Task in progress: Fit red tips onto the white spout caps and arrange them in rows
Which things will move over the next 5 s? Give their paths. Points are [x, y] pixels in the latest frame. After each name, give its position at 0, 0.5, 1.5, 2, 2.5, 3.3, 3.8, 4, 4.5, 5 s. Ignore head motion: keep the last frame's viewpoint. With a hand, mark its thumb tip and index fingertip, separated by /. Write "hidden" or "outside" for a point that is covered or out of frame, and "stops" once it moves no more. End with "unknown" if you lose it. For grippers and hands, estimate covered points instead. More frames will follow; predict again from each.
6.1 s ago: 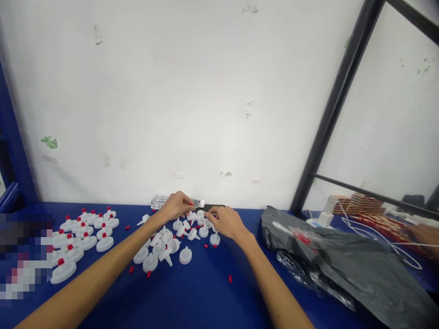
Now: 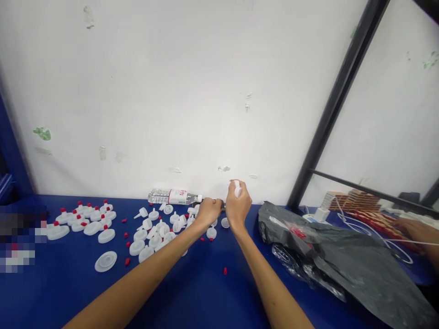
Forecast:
white spout cap: [237, 189] [236, 200] [233, 212] hidden hidden hidden hidden hidden hidden hidden
left hand: [226, 206]/[221, 205] [214, 219]/[209, 216] unknown
right hand: [236, 184]/[232, 182] [231, 198]/[234, 201] [224, 211]/[232, 212] [219, 206]/[227, 216] [229, 201]/[234, 215] [235, 196]/[236, 206] [235, 196]/[236, 203] [234, 196]/[234, 204] [232, 198]/[232, 206] [231, 198]/[231, 206]

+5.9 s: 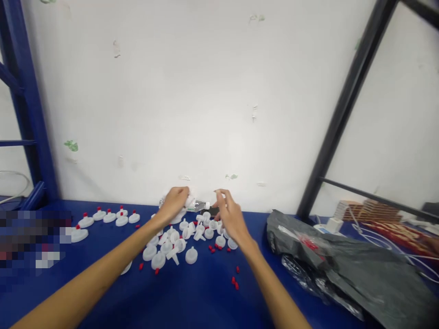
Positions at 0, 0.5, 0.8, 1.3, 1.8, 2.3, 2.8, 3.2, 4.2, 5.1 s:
white spout cap: [189, 201] [225, 203] [235, 205] [246, 239] [245, 253] hidden hidden hidden hidden hidden
white spout cap: hidden hidden hidden [217, 218] [214, 214] [217, 206] [218, 208] [220, 212] [219, 214] hidden
left hand: [194, 191]/[191, 193] [228, 200]/[225, 201] unknown
right hand: [220, 193]/[216, 193] [225, 196]/[222, 203] [229, 196]/[229, 205] [238, 232]/[249, 244] [216, 202]/[218, 208] [220, 200]/[220, 203] [222, 200]/[221, 208] [228, 197]/[225, 206] [221, 198]/[221, 210] [220, 198]/[220, 207]

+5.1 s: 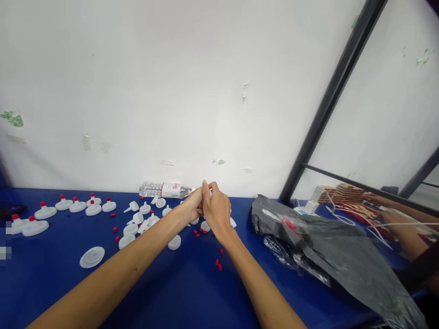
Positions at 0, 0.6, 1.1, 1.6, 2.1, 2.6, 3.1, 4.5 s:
left hand: [210, 184]/[212, 188] [214, 198]/[212, 197] [209, 222]/[206, 217] [210, 223]/[205, 221] [212, 222]/[205, 222] [216, 213]/[210, 211] [143, 187]/[136, 181] [114, 199]/[106, 199]
right hand: [204, 184]/[204, 194] [219, 185]/[222, 195] [203, 201]/[211, 206] [204, 201]/[212, 208] [208, 196]/[214, 205] [212, 191]/[215, 200] [213, 190]/[215, 201] [208, 194]/[209, 205]

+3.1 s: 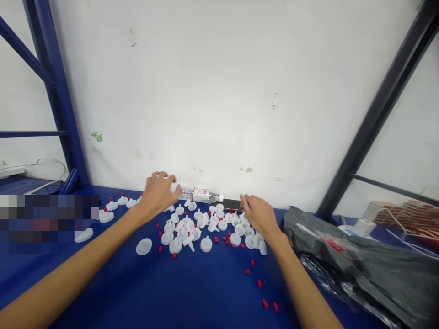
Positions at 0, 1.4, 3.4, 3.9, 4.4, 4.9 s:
white spout cap: hidden [153, 202] [245, 192] [245, 195] [242, 196] [251, 192]
left hand: [180, 189]/[174, 183] [157, 198]/[151, 197] unknown
right hand: [242, 197]/[244, 208] [237, 200]/[238, 211] [240, 189]/[241, 192] [243, 188]/[243, 197] [236, 191]/[238, 198] [252, 184]/[246, 198]

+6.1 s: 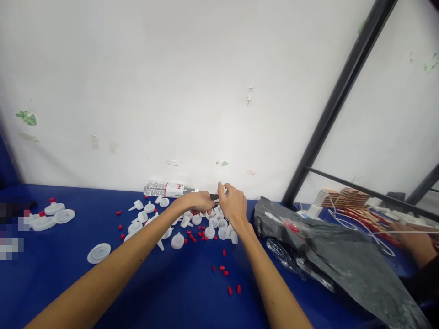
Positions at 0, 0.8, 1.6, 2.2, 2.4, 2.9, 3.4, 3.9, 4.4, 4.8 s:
white spout cap: hidden hidden [55, 210] [55, 210] [55, 210] [72, 221] [84, 226] [153, 191] hidden hidden
left hand: [219, 211]/[213, 212] [208, 212]/[204, 211] [197, 188]/[190, 189] [72, 208]/[65, 193] [70, 210]/[66, 206] [88, 216]/[78, 218] [99, 212]/[86, 223] [160, 182]/[154, 186] [214, 180]/[211, 182] [205, 181]/[203, 182]
right hand: [221, 184]/[220, 194] [208, 194]/[209, 204] [211, 193]/[213, 204] [211, 191]/[211, 205] [211, 192]/[211, 205] [209, 194]/[209, 207] [209, 194]/[209, 207] [204, 187]/[200, 195] [214, 183]/[210, 190] [211, 186]/[207, 192]

